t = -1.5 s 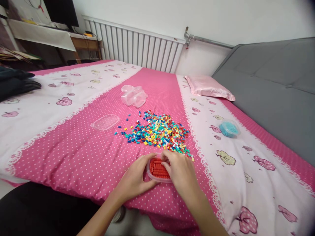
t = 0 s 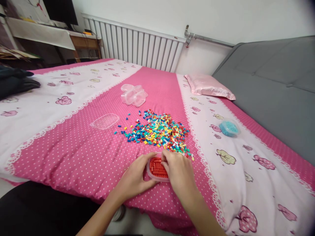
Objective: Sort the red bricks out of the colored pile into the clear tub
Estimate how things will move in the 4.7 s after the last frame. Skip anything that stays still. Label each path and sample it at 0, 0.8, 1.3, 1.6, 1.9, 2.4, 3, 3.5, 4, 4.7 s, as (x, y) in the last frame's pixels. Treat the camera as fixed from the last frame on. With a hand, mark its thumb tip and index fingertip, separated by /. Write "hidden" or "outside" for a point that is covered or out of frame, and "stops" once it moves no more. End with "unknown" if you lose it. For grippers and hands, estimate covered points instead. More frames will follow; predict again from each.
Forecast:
left hand: (155, 179)/(156, 155) (155, 178)/(156, 155) (152, 173)/(153, 153) (151, 170)/(153, 152) (151, 170)/(152, 152) (151, 170)/(152, 151) (152, 173)/(150, 151) (153, 174)/(152, 152) stops
right hand: (167, 159)/(164, 162) (167, 160)/(166, 160) (195, 151)/(194, 149) (184, 154)/(186, 146) (185, 156)/(185, 145) (183, 133)/(181, 129) unknown

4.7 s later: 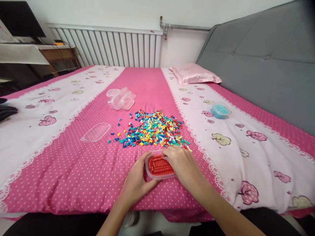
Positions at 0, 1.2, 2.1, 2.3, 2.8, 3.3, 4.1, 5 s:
right hand: (166, 155)/(165, 161) (170, 153)/(167, 155) (181, 146)/(170, 148) (192, 139)/(182, 137) (187, 149)/(183, 145) (179, 142)/(177, 139) (179, 143)/(176, 146) (181, 143)/(174, 142)

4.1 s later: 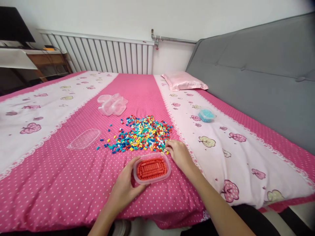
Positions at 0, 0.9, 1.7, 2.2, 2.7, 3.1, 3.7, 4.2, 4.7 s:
right hand: (168, 147)/(165, 150) (170, 148)/(163, 147) (169, 152)/(163, 149) (169, 154)/(166, 156) (170, 149)/(167, 149) (169, 149)/(167, 148) (160, 161)/(156, 162) stops

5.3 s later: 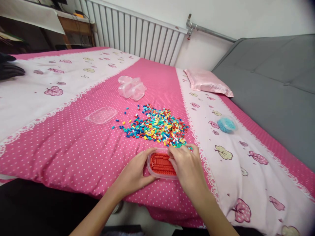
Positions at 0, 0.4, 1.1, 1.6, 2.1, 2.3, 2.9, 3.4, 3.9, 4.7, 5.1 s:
left hand: (156, 174)/(157, 151) (157, 174)/(157, 151) (157, 174)/(157, 150) (157, 174)/(157, 151) (155, 172)/(155, 149) (155, 171)/(155, 149) (152, 168)/(154, 148) (154, 170)/(155, 149) (155, 173)/(155, 150) stops
right hand: (172, 155)/(169, 157) (173, 154)/(169, 157) (170, 155)/(167, 155) (173, 154)/(169, 155) (190, 148)/(183, 149) (192, 149)/(181, 149) (193, 152)/(188, 147) (191, 149)/(188, 147) (165, 156)/(160, 155) (160, 158)/(156, 159) (161, 159)/(156, 160)

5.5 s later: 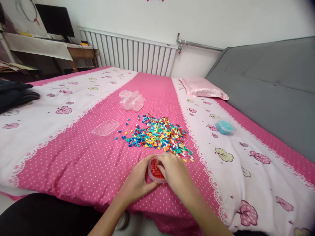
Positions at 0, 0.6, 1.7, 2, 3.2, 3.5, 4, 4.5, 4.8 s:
clear plastic tub of red bricks: (160, 169) (160, 169) (160, 170) (162, 169) (157, 160) stops
left hand: (158, 180)/(156, 157) (158, 180)/(156, 157) (158, 180)/(156, 157) (154, 179)/(154, 157) (153, 166)/(149, 147) (152, 166)/(148, 148) (152, 166)/(147, 148) (156, 170)/(148, 148) (155, 168)/(147, 147)
right hand: (161, 164)/(157, 166) (162, 164)/(157, 165) (161, 164)/(157, 167) (164, 157)/(162, 159) (157, 171)/(166, 147) (156, 172)/(166, 147) (157, 171)/(166, 148) stops

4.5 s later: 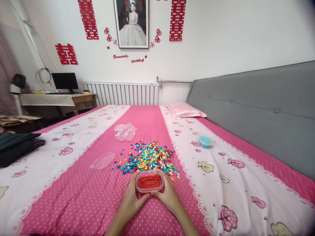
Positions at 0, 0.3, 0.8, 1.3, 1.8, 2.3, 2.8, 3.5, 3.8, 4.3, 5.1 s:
clear plastic tub of red bricks: (150, 183) (149, 182) (151, 184) (151, 182) (150, 181) (143, 179) (144, 179) (150, 174) (152, 176) stops
left hand: (148, 192)/(141, 172) (148, 190)/(140, 172) (149, 193)/(134, 172) (147, 190)/(136, 169) (148, 189)/(139, 170) (141, 187)/(133, 170) (142, 186)/(135, 170) (148, 183)/(142, 165) (150, 187)/(144, 166) (139, 152)/(140, 147) (151, 153)/(151, 151)
right hand: (151, 192)/(156, 170) (151, 192)/(155, 171) (153, 196)/(159, 174) (152, 193)/(159, 169) (150, 193)/(159, 168) (167, 165)/(170, 159) (164, 163)/(166, 156) (164, 152)/(162, 151) (161, 151)/(159, 149) (157, 150)/(155, 148) (154, 149)/(153, 150)

